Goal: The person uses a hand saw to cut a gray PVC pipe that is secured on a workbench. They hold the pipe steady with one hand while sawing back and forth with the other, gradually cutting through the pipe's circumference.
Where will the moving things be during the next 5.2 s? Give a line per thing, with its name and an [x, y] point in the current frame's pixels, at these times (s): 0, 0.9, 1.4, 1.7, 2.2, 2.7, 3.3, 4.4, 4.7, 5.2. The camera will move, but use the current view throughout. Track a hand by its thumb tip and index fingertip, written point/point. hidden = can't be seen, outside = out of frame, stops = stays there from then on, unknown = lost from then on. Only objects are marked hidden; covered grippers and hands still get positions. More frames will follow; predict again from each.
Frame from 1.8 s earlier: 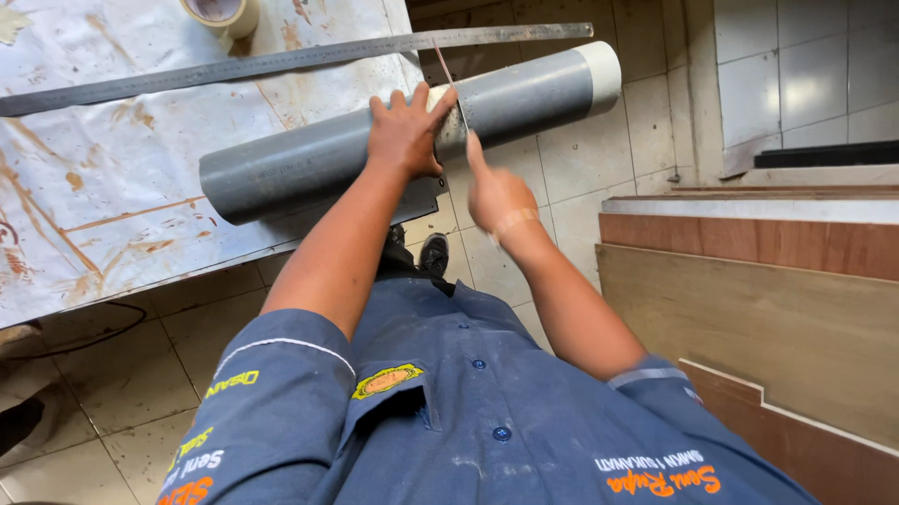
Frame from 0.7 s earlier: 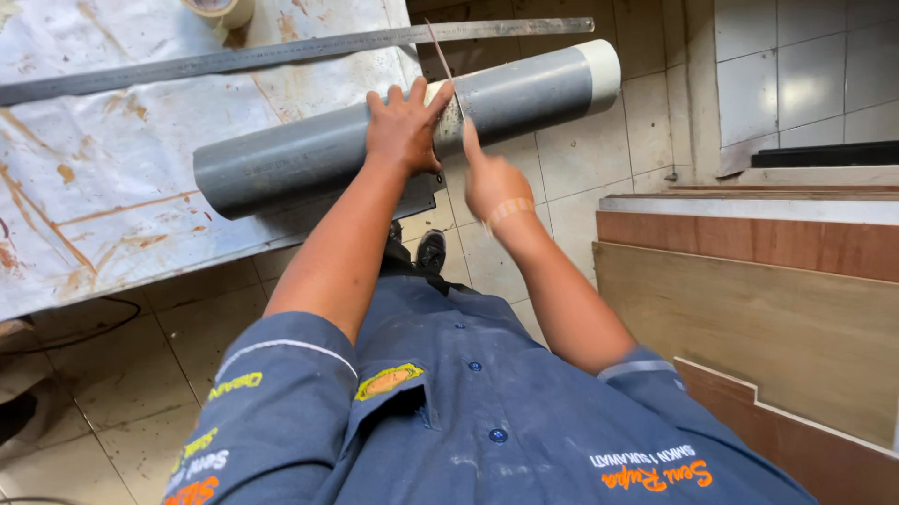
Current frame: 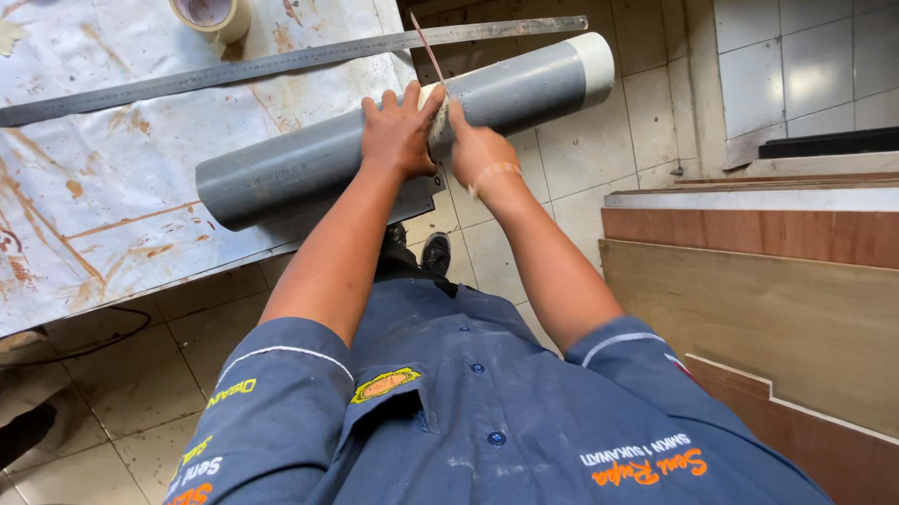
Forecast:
thin hand saw blade: [438, 73] [436, 63] [435, 60] [447, 95] [448, 93] [436, 71] [440, 69] [445, 98] [446, 94] [441, 79]
left hand: [432, 172]/[440, 92] [432, 171]/[437, 91] [430, 175]/[439, 91] [436, 175]/[438, 89] [436, 174]/[438, 89] [434, 172]/[436, 90] [435, 171]/[435, 86] [437, 163]/[430, 75] [434, 172]/[440, 85] [435, 173]/[440, 84]
right hand: [467, 150]/[452, 101] [462, 144]/[451, 95] [464, 152]/[453, 101] [478, 183]/[462, 123] [490, 186]/[481, 194] [462, 122]/[454, 144] [471, 158]/[460, 111] [470, 184]/[453, 130] [486, 174]/[462, 127] [473, 165]/[454, 116]

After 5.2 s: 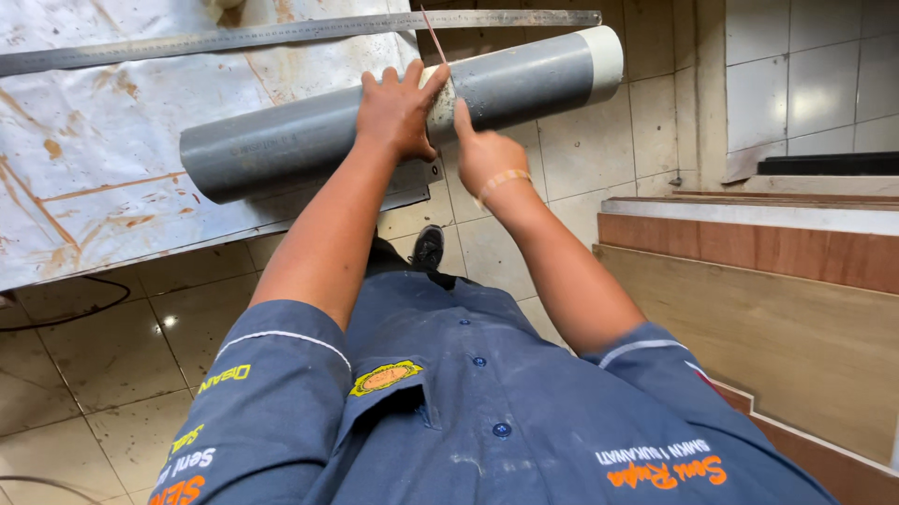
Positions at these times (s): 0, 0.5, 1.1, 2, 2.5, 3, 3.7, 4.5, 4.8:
thin hand saw blade: [445, 65] [440, 53] [453, 101] [456, 93] [446, 57] [443, 58] [458, 97] [462, 113] [455, 89]
right hand: [473, 156]/[457, 104] [468, 141]/[455, 87] [482, 200]/[469, 149] [482, 189]/[470, 139] [474, 151]/[461, 93] [474, 150]/[458, 94] [494, 192]/[476, 142] [492, 210]/[477, 160] [488, 191]/[470, 134]

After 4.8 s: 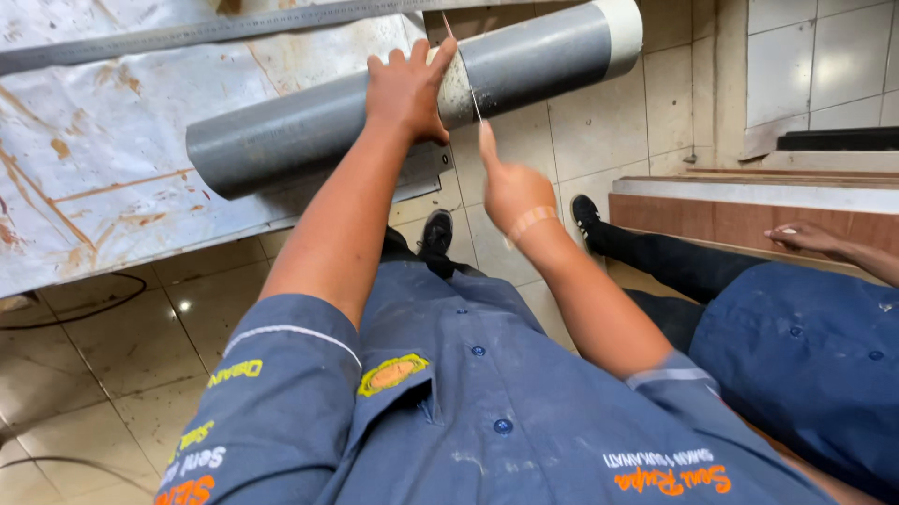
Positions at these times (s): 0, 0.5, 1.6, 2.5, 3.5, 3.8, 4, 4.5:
thin hand saw blade: [466, 79] [476, 113] [453, 51] [458, 72] [456, 57] [466, 99] [452, 51] [459, 65]
left hand: [447, 146]/[452, 45] [447, 153]/[452, 54] [454, 106]/[445, 54] [444, 79]/[431, 49] [459, 96]/[450, 59] [456, 91]/[446, 60] [454, 135]/[452, 60] [451, 135]/[450, 56]
right hand: [501, 185]/[483, 125] [506, 211]/[492, 161] [473, 143]/[469, 94] [476, 167]/[469, 118] [477, 146]/[470, 101] [490, 188]/[480, 143] [473, 142]/[468, 99] [480, 157]/[474, 112]

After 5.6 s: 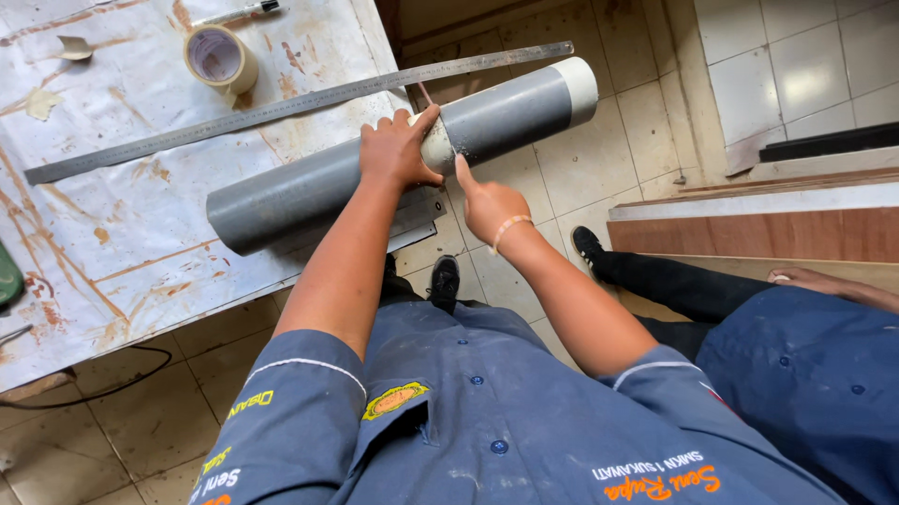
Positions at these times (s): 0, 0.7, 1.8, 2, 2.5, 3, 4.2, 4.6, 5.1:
thin hand saw blade: [442, 123] [441, 128] [444, 125] [441, 121] [438, 134] [440, 127] [439, 140] [442, 146] [437, 132]
left hand: [444, 182]/[433, 112] [444, 173]/[426, 105] [445, 180]/[417, 115] [442, 178]/[413, 113] [433, 180]/[405, 119] [439, 181]/[414, 113] [431, 181]/[429, 109] stops
right hand: [472, 201]/[459, 163] [473, 195]/[460, 160] [478, 200]/[461, 158] [473, 195]/[457, 153] [477, 217]/[457, 176] [478, 203]/[458, 162] [472, 219]/[455, 180] [478, 226]/[463, 186] [470, 209]/[454, 168]

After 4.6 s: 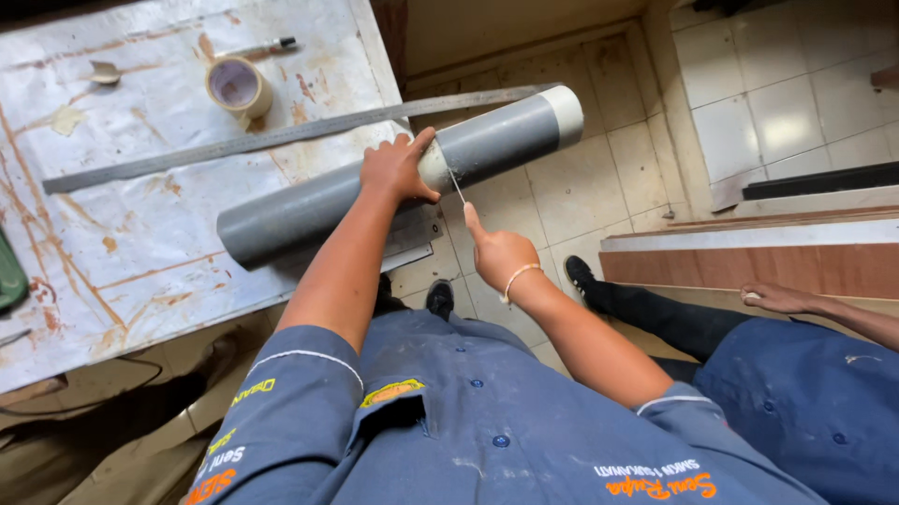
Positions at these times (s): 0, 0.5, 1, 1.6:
thin hand saw blade: [449, 171] [445, 159] [436, 133] [450, 166]
right hand: [482, 249]/[468, 210] [474, 232]/[460, 192] [462, 206]/[452, 167] [481, 246]/[466, 205]

